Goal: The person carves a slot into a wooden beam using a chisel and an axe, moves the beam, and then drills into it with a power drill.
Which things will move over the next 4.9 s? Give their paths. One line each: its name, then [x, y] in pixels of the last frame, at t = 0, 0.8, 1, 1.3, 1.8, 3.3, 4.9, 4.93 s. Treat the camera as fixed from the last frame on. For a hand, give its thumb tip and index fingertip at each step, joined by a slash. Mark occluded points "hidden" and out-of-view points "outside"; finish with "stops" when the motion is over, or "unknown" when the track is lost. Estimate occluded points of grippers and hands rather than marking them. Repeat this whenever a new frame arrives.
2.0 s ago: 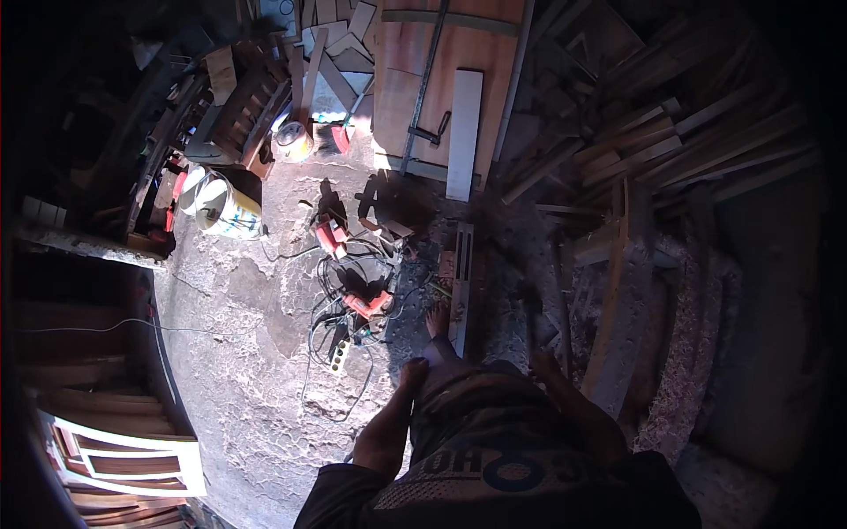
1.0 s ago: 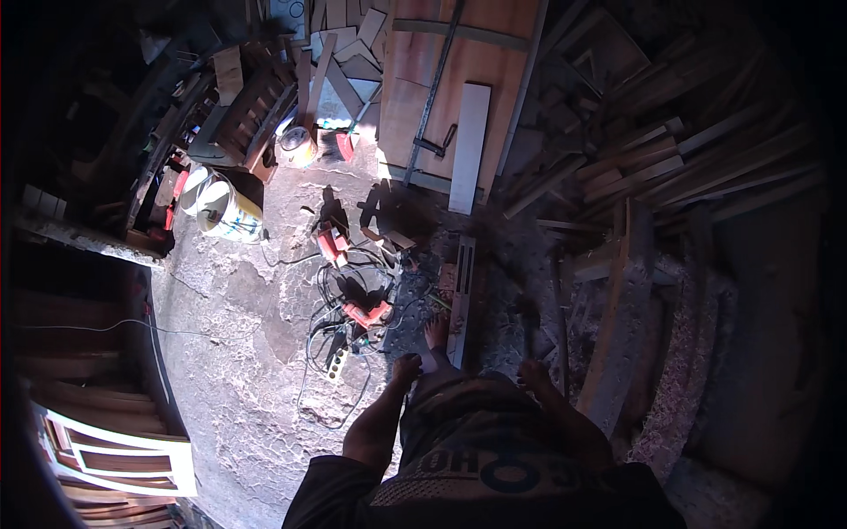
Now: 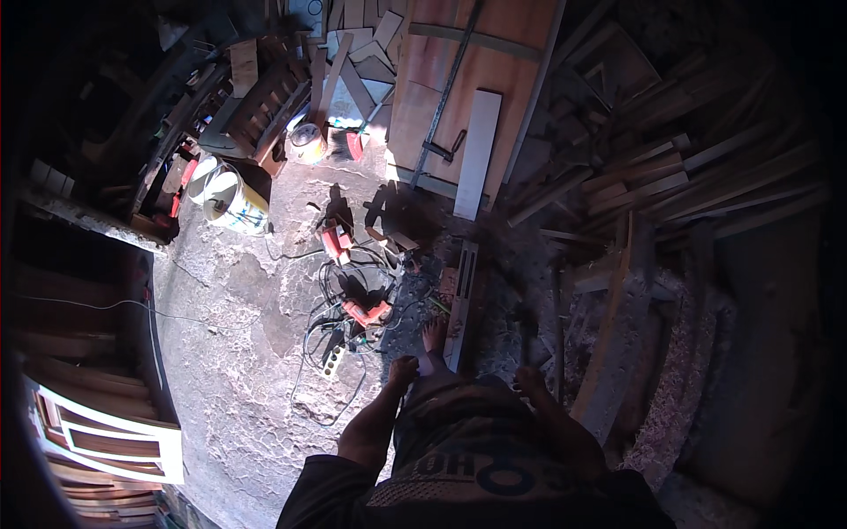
pair of long wooden beams: [457, 331] [457, 331] [457, 331] [457, 331] [457, 331] [475, 384] [430, 399] [429, 392]
left hand: [416, 360]/[417, 360] [383, 334]/[382, 338] [382, 325]/[379, 329] [392, 343]/[389, 345] [424, 350]/[422, 359] [449, 360]/[438, 347] [448, 302]/[451, 301] [448, 296]/[453, 294]
right hand: [516, 371]/[513, 377] [457, 475]/[453, 475] [428, 474]/[425, 474] [405, 462]/[405, 464] [401, 452]/[429, 456] [448, 418]/[436, 429] [420, 455]/[451, 447] [421, 454]/[453, 447]

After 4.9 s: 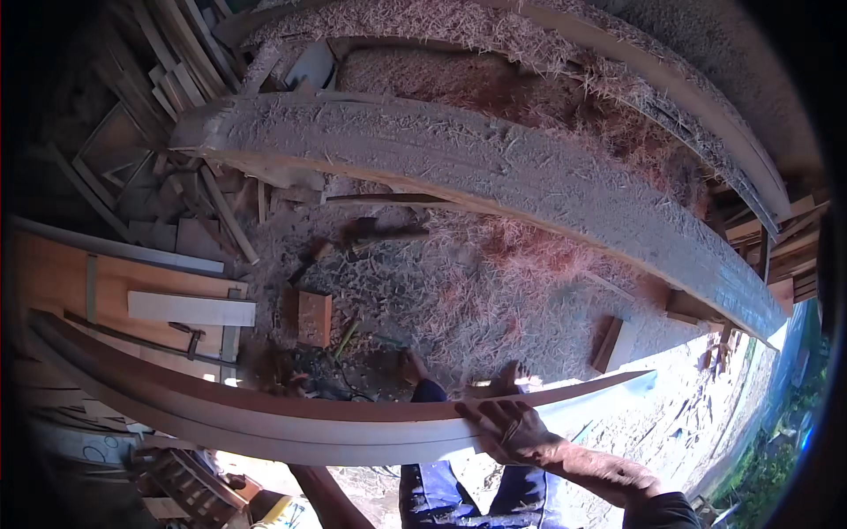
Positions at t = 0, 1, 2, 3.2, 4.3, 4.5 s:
pair of long wooden beams: [377, 431] hidden [629, 436] [498, 396] [394, 337] [344, 331]
right hand: [484, 439]/[465, 404] [383, 459]/[333, 394] unknown

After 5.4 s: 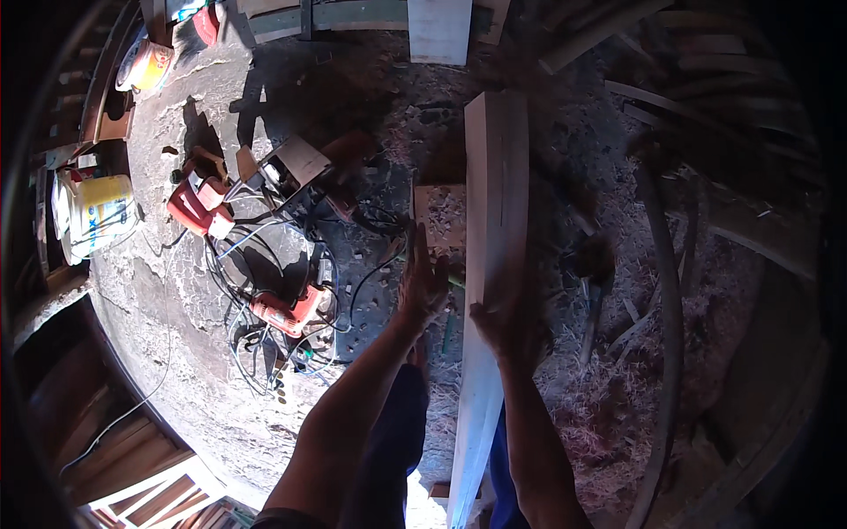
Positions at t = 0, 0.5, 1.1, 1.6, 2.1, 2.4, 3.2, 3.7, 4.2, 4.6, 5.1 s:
pair of long wooden beams: [490, 311] [559, 314] [503, 293] [482, 278] [470, 258] [468, 243] [478, 210] [485, 203] [470, 221] [470, 290] [470, 290]
short reddish wooden block: [443, 218] [443, 218] [461, 169] [451, 163] stops
orange-red power drill: [285, 313] [285, 313] [285, 313] [285, 313] [285, 313] [285, 313] [285, 313] [299, 284] [290, 304] [221, 398] outside
left hand: [444, 258]/[417, 225] [530, 295]/[537, 268] [447, 194]/[457, 140] [441, 261]/[452, 224] [497, 239]/[448, 210] [491, 239]/[450, 216] [353, 259]/[346, 239] [294, 285]/[284, 279] [284, 304]/[292, 289] [244, 400]/[223, 375] outside/[309, 498]
right hand: [487, 305]/[529, 263] [544, 336]/[603, 295] [488, 318]/[541, 277] [463, 305]/[508, 267] [446, 300]/[488, 260] [448, 294]/[485, 258] [489, 270]/[508, 241] [476, 264]/[486, 237] [462, 258]/[480, 235] [422, 305]/[439, 262] [413, 463]/[407, 492]

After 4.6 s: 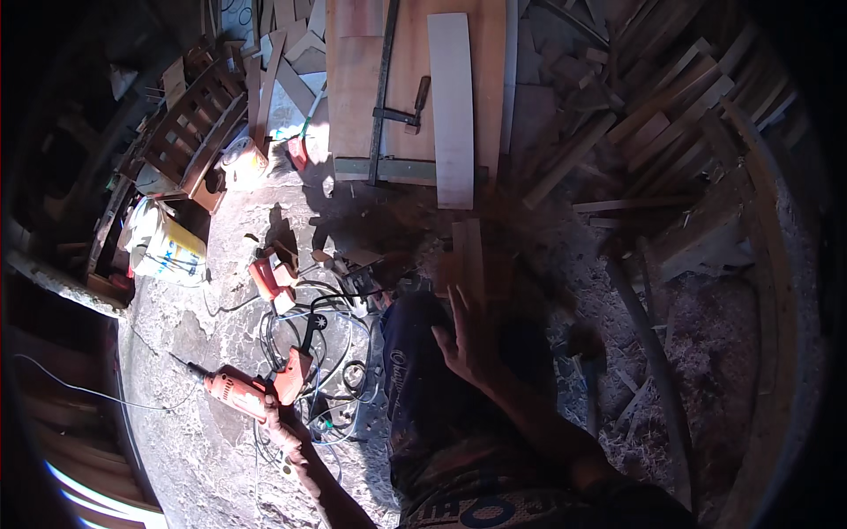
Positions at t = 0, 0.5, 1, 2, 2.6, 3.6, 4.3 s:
orange-red power drill: [251, 391] [380, 294] [616, 205] [477, 222] stops
left hand: [273, 397]/[258, 382] [380, 370]/[352, 318] [506, 340]/[506, 321] [468, 191]/[485, 204] [477, 187]/[493, 205] stops
right hand: [438, 333]/[449, 292] [420, 338]/[418, 288] [606, 269]/[609, 229] [484, 227]/[498, 214] [489, 209]/[499, 204] [490, 211]/[502, 210] [486, 210]/[495, 206]

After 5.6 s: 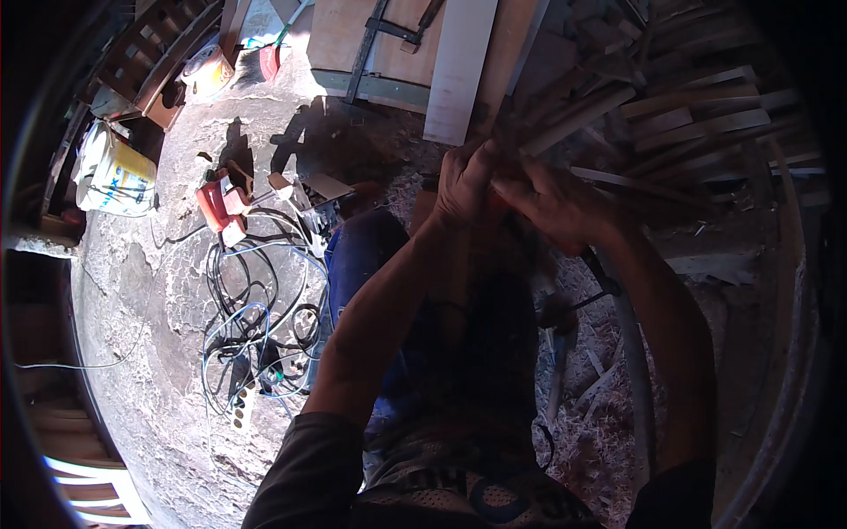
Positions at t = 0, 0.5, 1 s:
left hand: [499, 148]/[507, 154] [496, 149]/[501, 164] [503, 171]/[506, 159]
right hand: [527, 214]/[494, 166] [505, 190]/[496, 165] [496, 189]/[499, 170]

